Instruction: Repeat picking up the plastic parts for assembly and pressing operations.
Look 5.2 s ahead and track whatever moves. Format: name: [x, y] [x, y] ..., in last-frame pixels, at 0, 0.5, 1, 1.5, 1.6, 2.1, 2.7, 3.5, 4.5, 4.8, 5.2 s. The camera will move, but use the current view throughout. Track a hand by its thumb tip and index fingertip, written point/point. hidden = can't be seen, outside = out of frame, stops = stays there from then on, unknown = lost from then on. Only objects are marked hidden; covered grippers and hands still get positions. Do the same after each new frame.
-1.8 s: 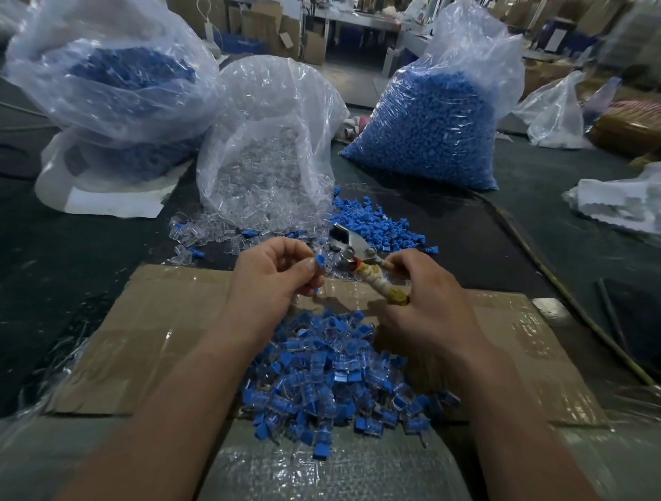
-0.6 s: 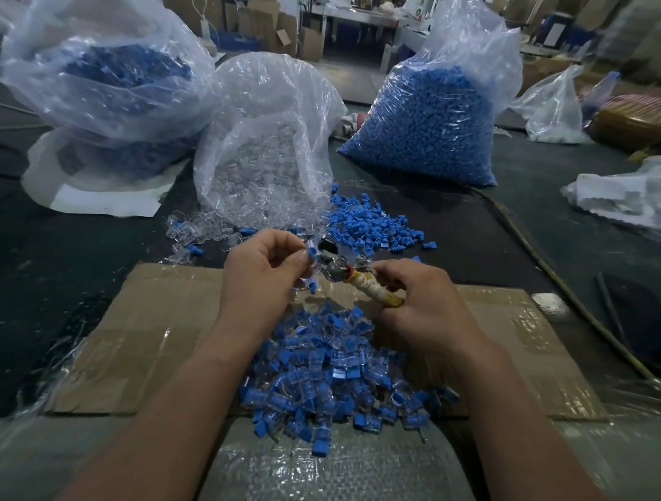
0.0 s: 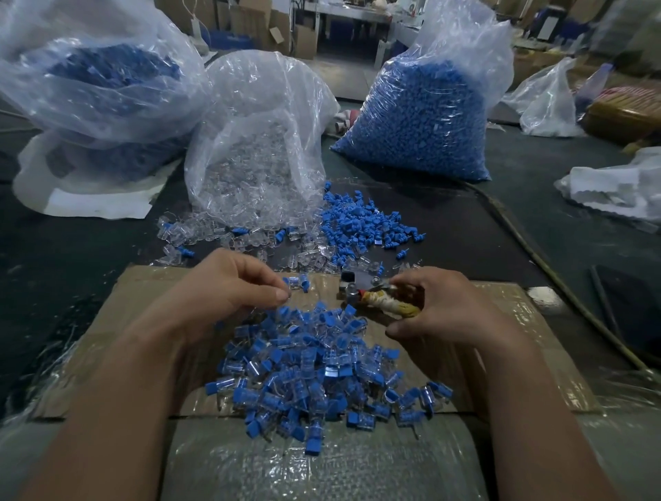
pliers with yellow and red handles: [378, 297] [378, 299] [391, 301] [448, 296] [448, 296] [448, 296] [448, 296] [448, 296] [448, 296] [448, 296] [388, 304]
clear plastic housing: hidden hidden hidden [309, 253] [311, 253] [308, 255] [322, 262] [326, 266] [333, 269] [333, 269] [321, 260]
left hand: [288, 303]/[287, 302] [276, 249]/[277, 238] [283, 252]/[287, 257] [302, 259]/[302, 255] [306, 258]/[304, 254] [306, 260]/[304, 254] [322, 266]/[322, 259] [329, 274]/[329, 266] [335, 279]/[332, 271] [332, 275]/[331, 272] [319, 262]/[320, 261]
right hand: [381, 328]/[382, 275] [374, 311]/[378, 278] [391, 277]/[391, 269] [391, 253]/[387, 245] [387, 255]/[381, 239] [378, 260]/[375, 263] [323, 267]/[325, 254] [324, 275]/[326, 243] [332, 278]/[332, 243] [329, 281]/[332, 245] [399, 331]/[391, 280]

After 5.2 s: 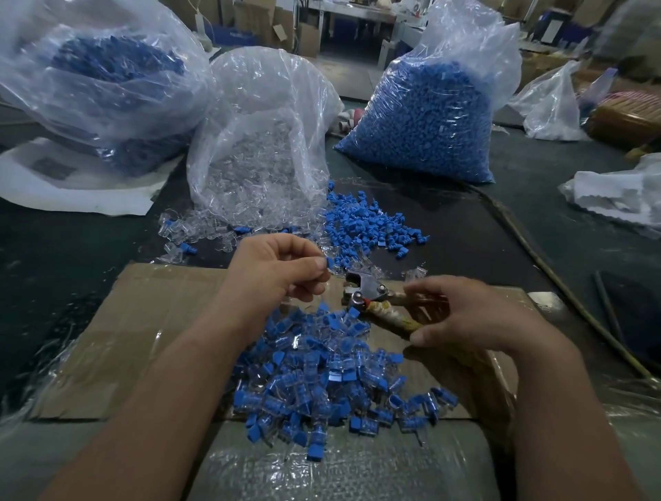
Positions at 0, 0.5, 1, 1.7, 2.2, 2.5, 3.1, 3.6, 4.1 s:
pliers with yellow and red handles: [393, 308] [389, 293] [384, 263] [372, 274] [369, 274] [372, 296] [379, 305] [381, 304] [366, 307]
clear plastic housing: [326, 262] [324, 264] [320, 251] [324, 254] [323, 255] [300, 245] hidden hidden hidden
small blue plastic insert: [329, 262] [325, 260] [321, 247] [325, 250] [324, 252] [301, 249] hidden hidden hidden
left hand: [324, 264]/[325, 263] [322, 265]/[321, 262] [317, 253]/[317, 248] [320, 255]/[324, 252] [318, 254]/[322, 253] [294, 248]/[295, 245] [298, 297]/[290, 301] [275, 259]/[280, 237] [279, 254]/[278, 238]
right hand: [403, 335]/[395, 283] [408, 309]/[399, 296] [393, 290]/[393, 262] [375, 302]/[373, 279] [373, 304]/[368, 283] [383, 314]/[370, 281] [368, 331]/[375, 277] [375, 297]/[381, 277] [400, 277]/[399, 267]

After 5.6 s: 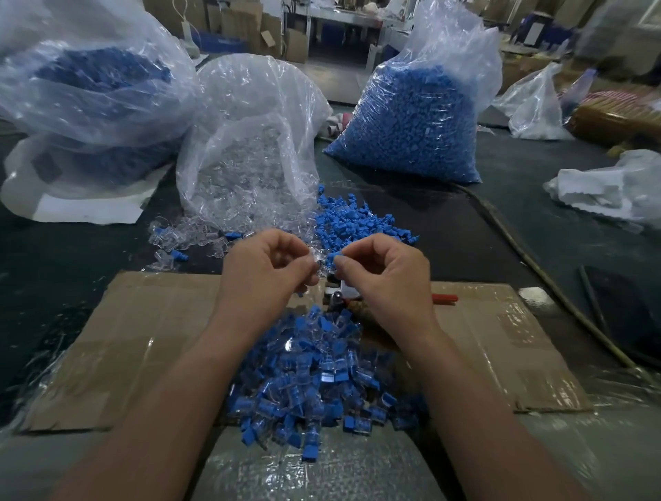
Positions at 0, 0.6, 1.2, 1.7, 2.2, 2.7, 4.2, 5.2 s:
pliers with yellow and red handles: [353, 293] [353, 293] [353, 293] [353, 293] [353, 293] [371, 305] [352, 270] [352, 272]
clear plastic housing: [317, 257] [322, 262] [327, 273] [328, 276] [319, 268] [317, 268] [307, 252] [307, 254]
small blue plastic insert: [334, 259] [327, 263] [331, 274] [331, 277] [322, 266] [319, 264] [306, 248] [306, 251]
left hand: [313, 259]/[310, 253] [322, 269]/[324, 261] [324, 276]/[325, 270] [328, 283]/[325, 273] [317, 269]/[316, 265] [313, 269]/[313, 267] [302, 252]/[304, 247] [302, 252]/[306, 251]
right hand: [330, 257]/[337, 259] [313, 270]/[328, 261] [322, 286]/[323, 252] [323, 287]/[323, 254] [373, 281]/[378, 256] [379, 333]/[376, 293] [360, 303]/[357, 276] [359, 303]/[356, 281]

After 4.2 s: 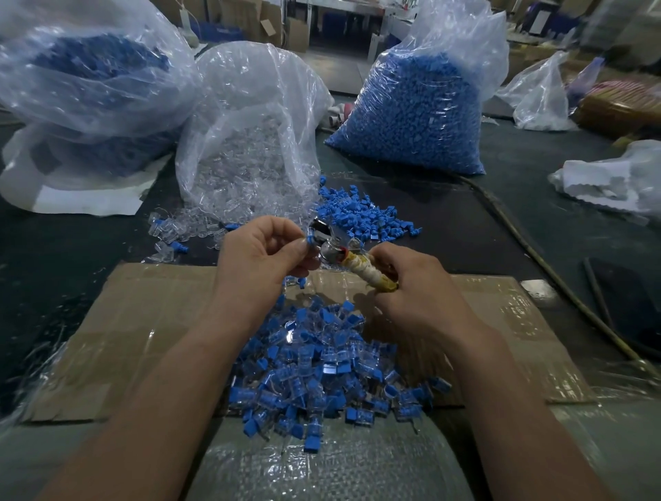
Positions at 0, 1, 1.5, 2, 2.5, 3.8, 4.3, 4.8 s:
pliers with yellow and red handles: [356, 262] [357, 265] [368, 278] [370, 291] [377, 290] [374, 292] [442, 291] [442, 291]
clear plastic housing: [311, 244] [311, 246] [322, 267] hidden hidden hidden hidden hidden
small blue plastic insert: [310, 240] [310, 243] [325, 269] hidden hidden hidden hidden hidden
clear plastic housing: hidden hidden hidden hidden hidden [260, 240] [288, 241] [296, 246]
left hand: [305, 244]/[308, 239] [305, 244]/[310, 242] [321, 267]/[322, 263] [326, 267]/[325, 271] [259, 223]/[256, 202] [254, 240]/[256, 234] [282, 244]/[284, 241] [290, 248]/[290, 242]
right hand: [364, 296]/[361, 268] [363, 295]/[360, 273] [358, 307]/[370, 265] [358, 316]/[371, 264] [361, 289]/[373, 266] [368, 279]/[374, 263] [395, 233]/[385, 224] [391, 225]/[387, 222]

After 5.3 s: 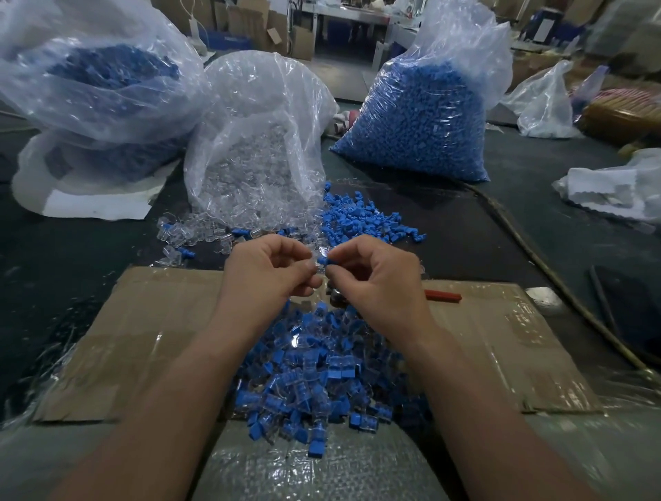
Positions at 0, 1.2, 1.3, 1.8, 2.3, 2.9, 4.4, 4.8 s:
pliers with yellow and red handles: [438, 296] [438, 296] [438, 296] [438, 296] [377, 300] [376, 285] [358, 269] [354, 271]
clear plastic housing: [317, 262] [330, 271] [329, 270] [330, 276] [319, 264] [315, 261] [310, 251] [306, 251]
small blue plastic insert: [322, 260] [334, 273] [333, 272] [334, 278] [321, 260] [316, 257] [310, 248] [305, 247]
left hand: [314, 264]/[313, 257] [331, 277]/[329, 273] [327, 278]/[330, 271] [332, 284]/[330, 276] [315, 265]/[316, 262] [311, 262]/[311, 258] [307, 253]/[309, 248] [302, 250]/[306, 247]
right hand: [325, 265]/[322, 255] [328, 280]/[325, 251] [331, 279]/[326, 253] [326, 282]/[325, 259] [386, 330]/[385, 280] [400, 307]/[390, 296] [352, 292]/[361, 275] [357, 292]/[360, 283]

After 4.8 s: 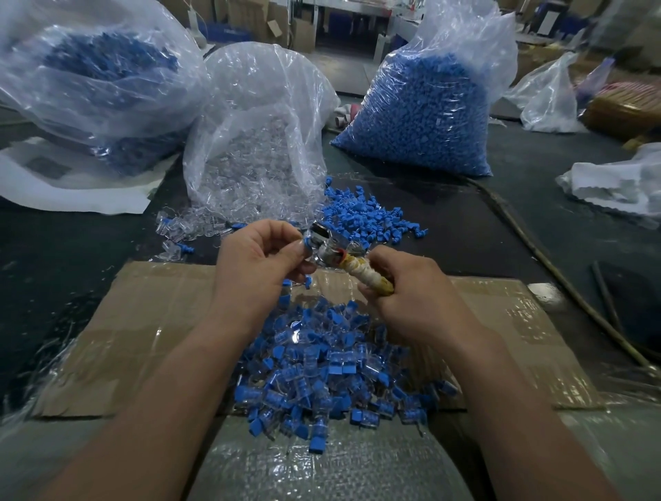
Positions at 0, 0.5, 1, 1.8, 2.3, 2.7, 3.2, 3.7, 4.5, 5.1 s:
pliers with yellow and red handles: [356, 265] [373, 271] [378, 293] [388, 296] stops
small blue plastic insert: [307, 242] [322, 250] hidden hidden hidden hidden hidden hidden hidden hidden
clear plastic housing: hidden hidden hidden hidden [293, 244] [298, 242] [306, 247] [327, 252] [327, 263] [333, 267]
small blue plastic insert: hidden hidden hidden hidden hidden hidden [386, 225] [331, 260] [331, 266] [336, 270]
left hand: [304, 245]/[308, 242] [315, 253]/[314, 244] [332, 272]/[331, 278] [251, 244]/[255, 241] [289, 245]/[290, 248] [290, 247]/[298, 238] [301, 252]/[303, 247] [329, 262]/[326, 258] [325, 267]/[326, 264] [332, 271]/[330, 266]
right hand: [359, 287]/[362, 278] [373, 295]/[370, 265] [375, 322]/[379, 268] [396, 281]/[387, 264] [409, 232]/[405, 228] [388, 231]/[396, 229] [383, 227]/[382, 217] [329, 257]/[331, 255] [325, 282]/[321, 245] [330, 277]/[330, 243]

